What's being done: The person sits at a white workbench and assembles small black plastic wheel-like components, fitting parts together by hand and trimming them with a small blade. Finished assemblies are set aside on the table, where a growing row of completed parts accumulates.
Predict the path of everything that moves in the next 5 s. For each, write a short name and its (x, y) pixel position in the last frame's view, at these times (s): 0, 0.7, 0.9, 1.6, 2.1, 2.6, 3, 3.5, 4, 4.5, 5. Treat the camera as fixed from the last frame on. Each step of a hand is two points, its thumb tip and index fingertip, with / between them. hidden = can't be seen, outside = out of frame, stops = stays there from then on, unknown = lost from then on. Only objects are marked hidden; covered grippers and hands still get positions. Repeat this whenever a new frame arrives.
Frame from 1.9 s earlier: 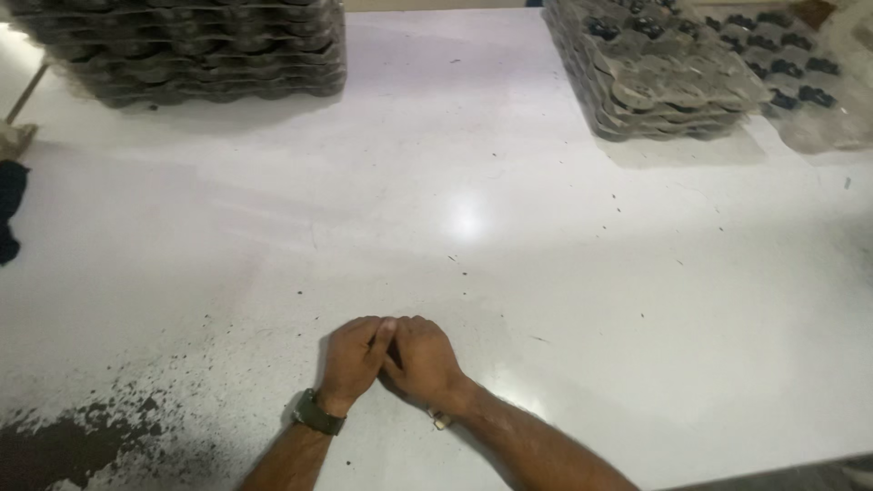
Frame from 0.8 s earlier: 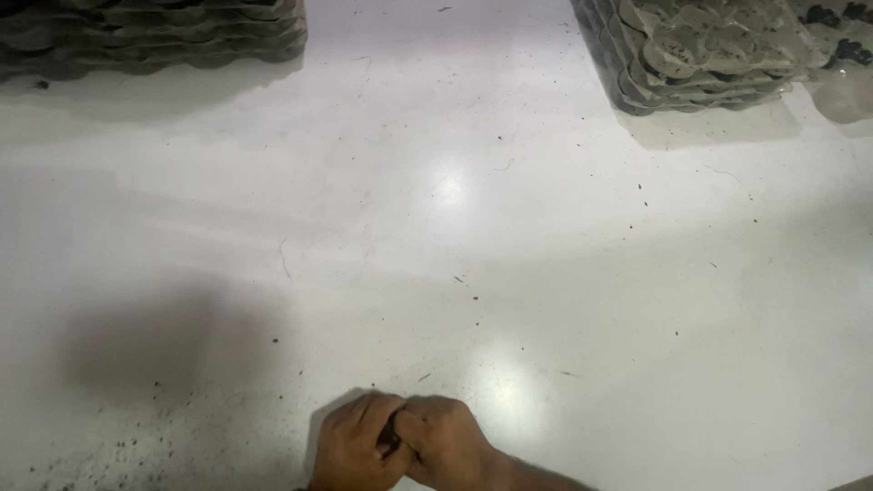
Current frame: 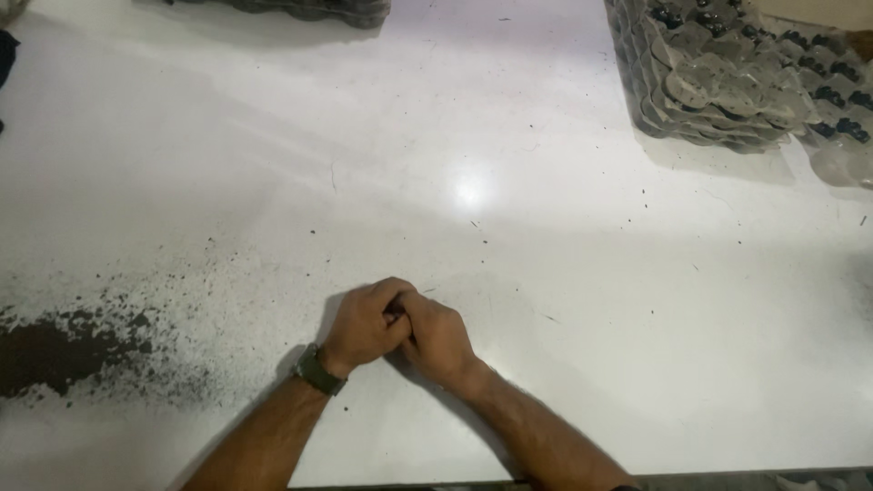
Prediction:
small blade with taped handle: (444, 382) (444, 382) (444, 382) (444, 382) (444, 382) (444, 382) (444, 382) (434, 372) (421, 267) (413, 266) (411, 270)
left hand: (408, 312)/(413, 294) (415, 313)/(417, 297) (415, 317)/(418, 300) (422, 319)/(423, 304) (426, 316)/(421, 306) (419, 292)/(427, 267) (417, 277)/(414, 253) (415, 277)/(411, 271) (411, 280)/(407, 275) (403, 288)/(401, 284) (395, 294)/(390, 291)
right hand: (394, 319)/(398, 308) (408, 319)/(400, 304) (409, 320)/(403, 305) (420, 319)/(410, 298) (426, 320)/(415, 300) (412, 311)/(417, 280) (431, 294)/(430, 266) (430, 387)/(458, 379) (407, 251)/(430, 267) (403, 267)/(415, 273) (400, 277)/(409, 281)

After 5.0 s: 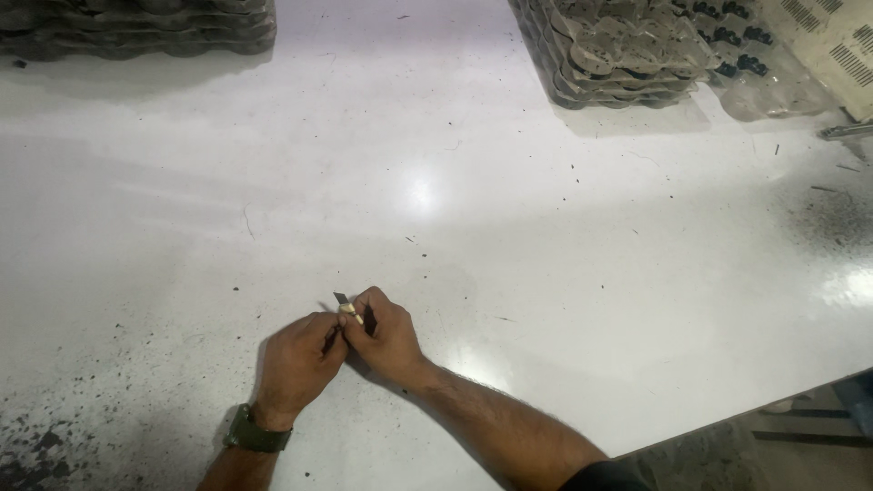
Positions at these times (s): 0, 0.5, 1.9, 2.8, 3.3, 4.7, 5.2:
left hand: (342, 330)/(337, 328) (346, 330)/(339, 329) (344, 335)/(337, 308) stops
right hand: (342, 314)/(353, 314) (342, 312)/(353, 316) (339, 313)/(342, 323) (338, 315)/(345, 330) stops

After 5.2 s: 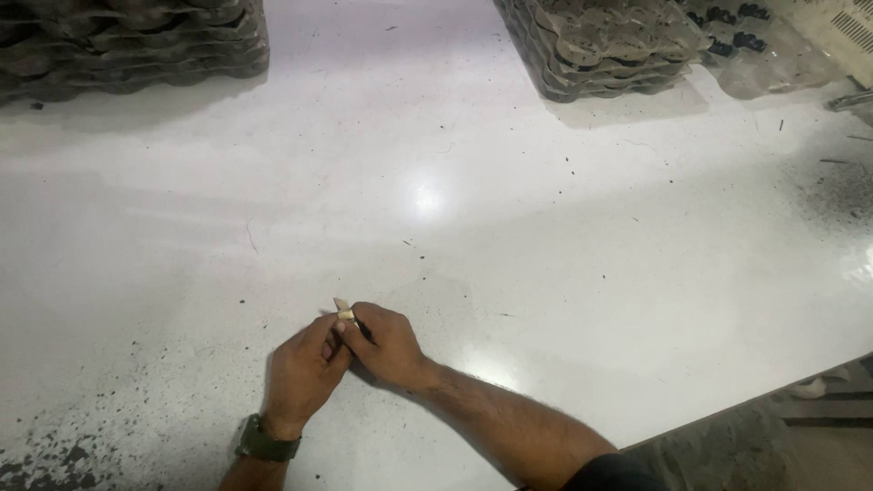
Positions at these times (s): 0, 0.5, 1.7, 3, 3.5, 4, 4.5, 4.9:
small blade with taped handle: (345, 312) (345, 313) (344, 314) (345, 313) (344, 313) (344, 314) (357, 306) (378, 299)
left hand: (348, 342)/(341, 317) (348, 340)/(341, 319) (347, 339)/(339, 320) (349, 339)/(341, 322) (349, 337)/(341, 323) (348, 339)/(341, 323) (365, 329)/(355, 310) (354, 345)/(337, 320)
right hand: (338, 321)/(351, 335) (338, 321)/(350, 335) (337, 320)/(350, 337) (338, 320)/(349, 336) (338, 320)/(351, 337) (337, 319)/(349, 336) (345, 309)/(345, 316) (366, 306)/(361, 309)

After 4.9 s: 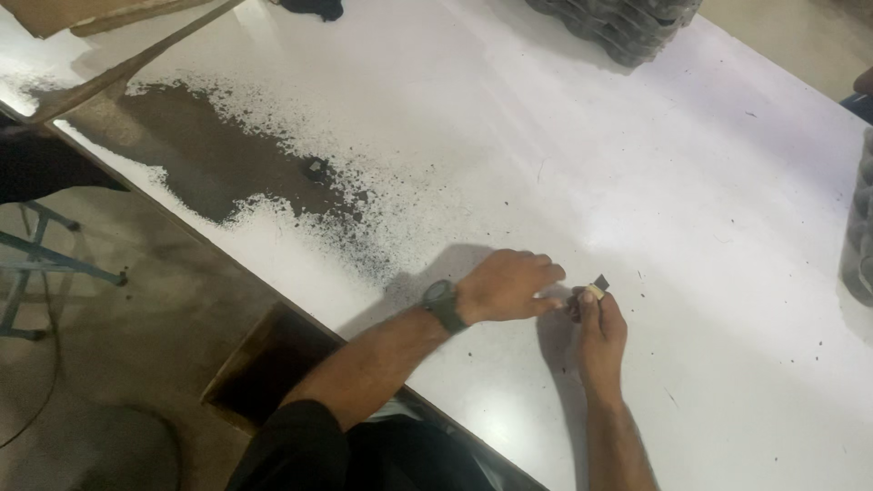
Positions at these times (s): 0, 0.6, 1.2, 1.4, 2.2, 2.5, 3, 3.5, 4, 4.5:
small blade with taped handle: (595, 291) (576, 398) (555, 397) (550, 389) (520, 418) (516, 416) (512, 410) (508, 421) (500, 418) (504, 415)
black plastic wheel-like component: (315, 169) (336, 173) (514, 387) (519, 388) (519, 391) (518, 391) (518, 393) (516, 393) (508, 393) (509, 394)
left hand: (568, 303)/(563, 276) (351, 190)/(348, 157) (511, 411)/(511, 368) (497, 406)/(522, 353) (494, 396)/(496, 387) (500, 401)/(504, 391) (496, 400)/(498, 395) stops
right hand: (585, 286)/(571, 285) (570, 408)/(592, 398) (530, 424)/(546, 400) (498, 417)/(537, 389) (514, 421)/(532, 418) (509, 419)/(521, 414) (506, 417)/(519, 414) (503, 416)/(515, 413) (494, 426)/(504, 426) (497, 418)/(507, 417)

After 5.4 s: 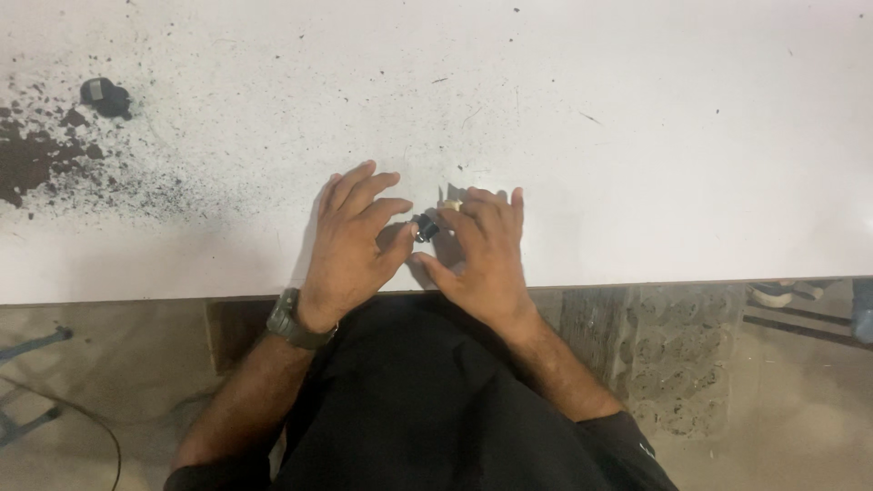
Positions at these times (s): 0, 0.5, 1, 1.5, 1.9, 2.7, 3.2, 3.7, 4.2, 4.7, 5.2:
small blade with taped handle: (453, 203) (441, 210) (439, 215) (438, 264) (440, 268) (511, 213) (431, 215) (446, 223) (442, 224) (427, 273) (427, 278)
black plastic wheel-like component: (426, 226) (420, 229) (419, 237) (428, 243) (430, 242) (572, 123) stops
black plastic wheel-like component: (105, 97) (105, 97) (105, 97) (105, 97) (105, 97) (105, 97) (415, 252) stops
left hand: (409, 230)/(404, 211) (398, 244)/(397, 239) (398, 240)/(393, 236) (411, 251)/(405, 247) (413, 253)/(407, 249) (136, 111)/(86, 22) (404, 254)/(412, 230) (418, 259)/(432, 231) (401, 263)/(400, 249) (400, 267)/(397, 256) (410, 265)/(406, 260)
right hand: (431, 254)/(444, 217) (417, 247)/(430, 222) (422, 257)/(432, 227) (437, 269)/(441, 261) (438, 269)/(441, 261) (516, 217)/(520, 207) (421, 271)/(419, 232) (421, 264)/(439, 235) (414, 268)/(432, 239) (424, 277)/(431, 266) (422, 275)/(426, 267)

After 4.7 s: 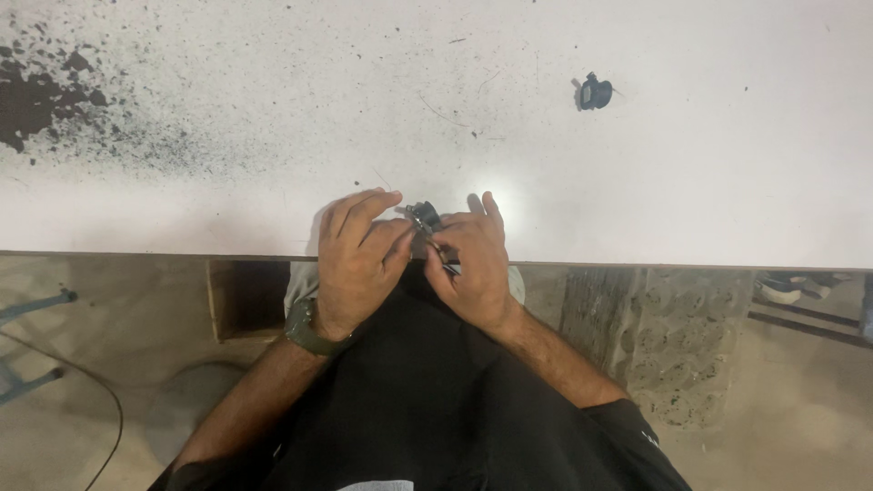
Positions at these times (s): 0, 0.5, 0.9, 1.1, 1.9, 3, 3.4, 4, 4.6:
small blade with taped handle: (434, 244) (434, 249) (435, 250) (429, 246) (459, 195) (438, 198) (452, 190) (439, 250) (572, 171)
black plastic wheel-like component: (424, 215) (423, 215) (422, 215) (421, 214) (421, 212) (417, 223) (420, 221) (431, 225) (555, 128)
left hand: (407, 236)/(404, 224) (417, 235)/(413, 229) (411, 231)/(410, 222) (409, 232)/(410, 223) (404, 226)/(399, 191) (396, 226)/(394, 220) (401, 229)/(395, 222) (415, 239)/(407, 232) (96, 84)/(56, 68)
right hand: (431, 248)/(439, 237) (428, 246)/(433, 238) (429, 248)/(434, 242) (430, 253)/(433, 251) (430, 240)/(443, 206) (422, 241)/(429, 213) (432, 245)/(436, 207) (434, 251)/(439, 242) (567, 183)/(588, 170)

